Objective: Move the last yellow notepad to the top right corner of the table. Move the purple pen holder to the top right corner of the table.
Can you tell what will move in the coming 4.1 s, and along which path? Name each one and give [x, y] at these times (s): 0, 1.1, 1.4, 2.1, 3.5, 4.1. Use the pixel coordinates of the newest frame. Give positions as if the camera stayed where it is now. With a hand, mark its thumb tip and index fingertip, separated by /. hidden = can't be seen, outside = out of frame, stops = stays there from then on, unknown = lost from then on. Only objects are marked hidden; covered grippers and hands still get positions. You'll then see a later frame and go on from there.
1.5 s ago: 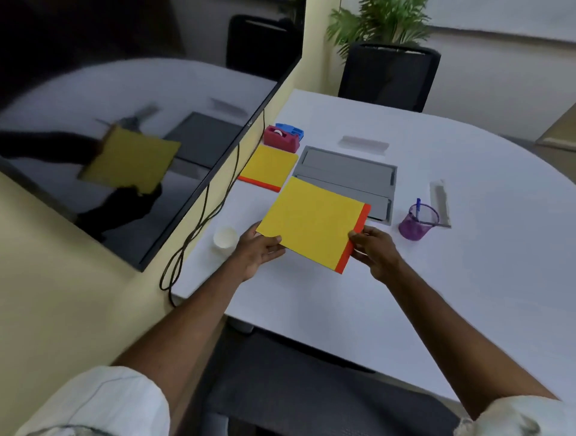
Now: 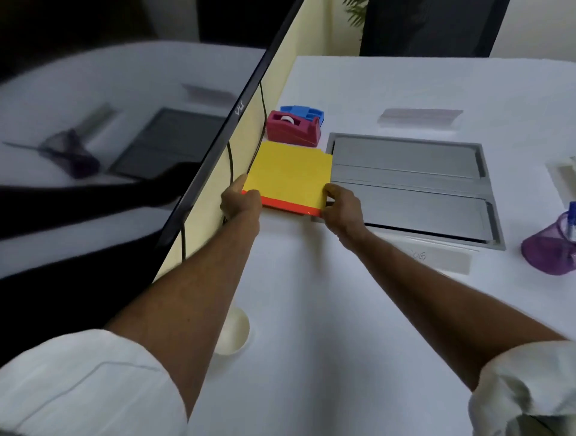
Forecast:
purple pen holder with pens: [553, 245] [553, 245] [553, 245] [553, 245] [551, 223] [387, 187]
left hand: [252, 196]/[242, 175] [286, 209]/[268, 189] [288, 207]/[268, 186] [441, 228]/[416, 193] outside/[560, 208] [402, 207]/[369, 168]
right hand: [326, 217]/[322, 196] [294, 230]/[301, 203] [296, 229]/[301, 199] [458, 233]/[487, 191] outside [423, 207]/[428, 169]

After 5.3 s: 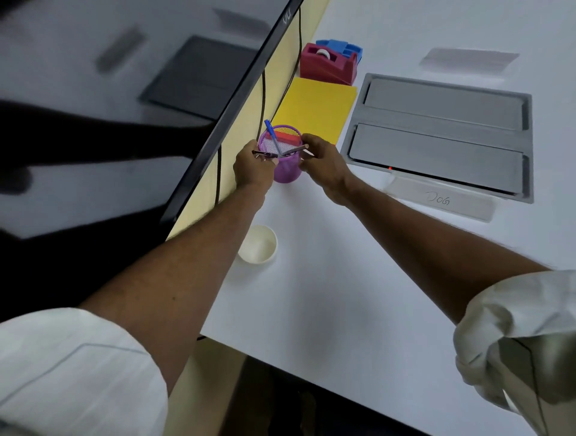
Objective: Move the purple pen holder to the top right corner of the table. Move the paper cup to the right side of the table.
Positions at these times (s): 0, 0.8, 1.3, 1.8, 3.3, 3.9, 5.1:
white paper cup: [258, 245] [258, 245] [254, 249] [261, 254] [256, 254] [276, 226] [469, 241]
left hand: [275, 161]/[265, 152] [259, 183]/[250, 177] [255, 280]/[233, 239] [273, 279]/[245, 246] [281, 278]/[249, 248] [295, 252]/[255, 213] [460, 265]/[449, 223]
right hand: [303, 168]/[299, 142] [290, 232]/[285, 202] [266, 272]/[262, 227] [264, 282]/[265, 226] [253, 276]/[254, 212] [263, 251]/[280, 175] [476, 269]/[491, 229]

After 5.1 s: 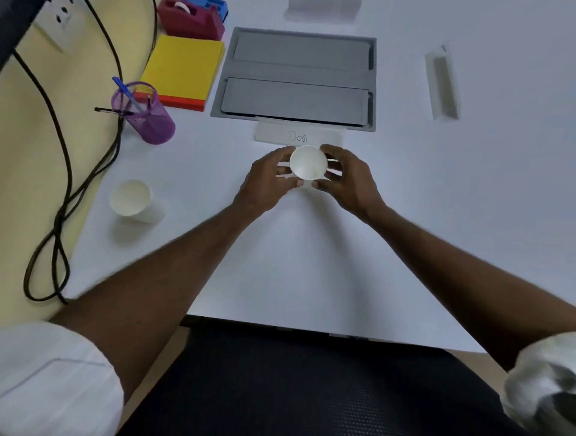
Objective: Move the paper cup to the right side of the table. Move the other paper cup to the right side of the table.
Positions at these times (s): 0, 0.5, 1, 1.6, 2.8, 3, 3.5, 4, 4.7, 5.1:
white paper cup: [308, 165] [298, 185] [294, 192] stops
white paper cup: [134, 200] [134, 200] [134, 200] [134, 200] [114, 178] [108, 172] [201, 174] outside outside outside
left hand: [303, 187]/[293, 154] [290, 208]/[284, 174] [263, 202]/[252, 170] [147, 227]/[102, 196] [117, 201]/[85, 174] [112, 197]/[83, 167] [192, 212]/[169, 149] outside unknown
right hand: [315, 188]/[325, 153] [303, 205]/[314, 171] [316, 205]/[316, 163] [141, 196]/[150, 174] [129, 164]/[127, 155] [127, 164]/[131, 145] [194, 209]/[236, 129] unknown

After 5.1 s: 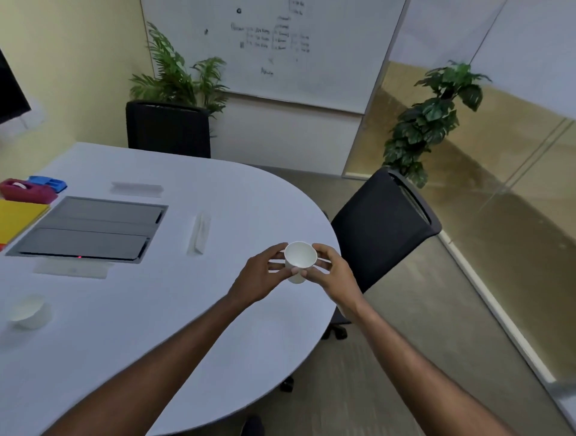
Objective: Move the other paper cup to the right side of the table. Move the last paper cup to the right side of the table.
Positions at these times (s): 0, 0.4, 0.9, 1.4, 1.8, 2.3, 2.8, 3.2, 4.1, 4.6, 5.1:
white paper cup: [300, 260] [306, 223] [283, 213] [264, 223] stops
left hand: [299, 269]/[290, 245] [307, 228]/[295, 215] [290, 214]/[275, 209] [271, 227]/[259, 223] [269, 228]/[256, 226] [268, 234]/[252, 233] [243, 264]/[219, 261] [171, 349]/[124, 345] outside outside outside
right hand: [300, 269]/[312, 246] [307, 226]/[314, 211] [289, 215]/[286, 203] [275, 224]/[268, 213] [272, 226]/[264, 214] [280, 224]/[273, 208] [256, 248]/[248, 229] [187, 319]/[176, 283] outside outside outside

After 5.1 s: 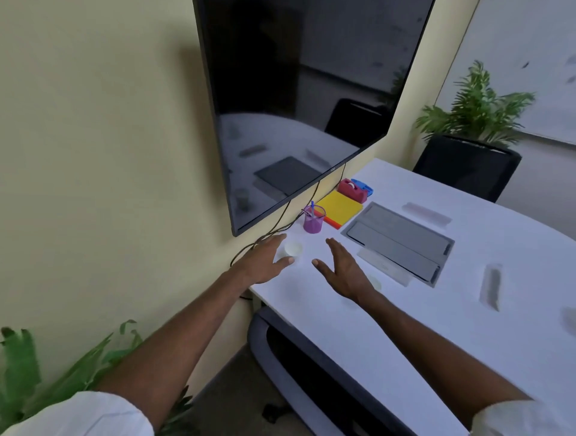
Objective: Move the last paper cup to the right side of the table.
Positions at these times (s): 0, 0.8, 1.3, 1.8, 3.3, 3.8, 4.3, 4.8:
white paper cup: [292, 252] [292, 252] [292, 252] [314, 247] hidden hidden hidden outside
left hand: [293, 259]/[283, 235] [286, 260]/[279, 242] [286, 261]/[285, 242] [312, 256]/[313, 238] unknown
right hand: [314, 261]/[328, 241] [293, 260]/[311, 248] [290, 262]/[305, 251] [314, 254]/[328, 244] unknown

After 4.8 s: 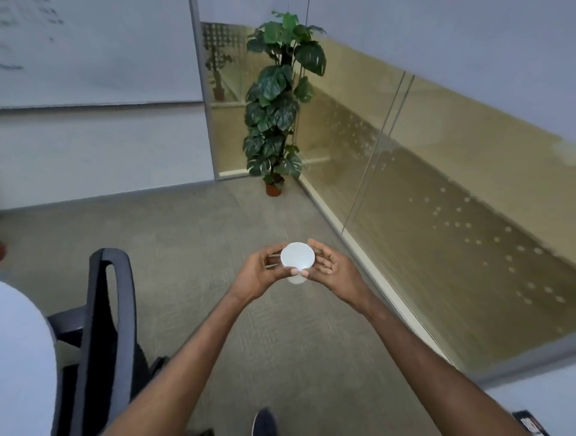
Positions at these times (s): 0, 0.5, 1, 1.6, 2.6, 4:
white paper cup: [297, 261] [231, 169] [157, 139] [31, 136] outside outside
left hand: [296, 268]/[290, 244] [235, 180]/[228, 166] [161, 142]/[146, 136] [37, 135]/[14, 134] outside outside
right hand: [300, 271]/[308, 240] [236, 178]/[236, 161] [163, 143]/[154, 132] [42, 140]/[25, 133] outside outside

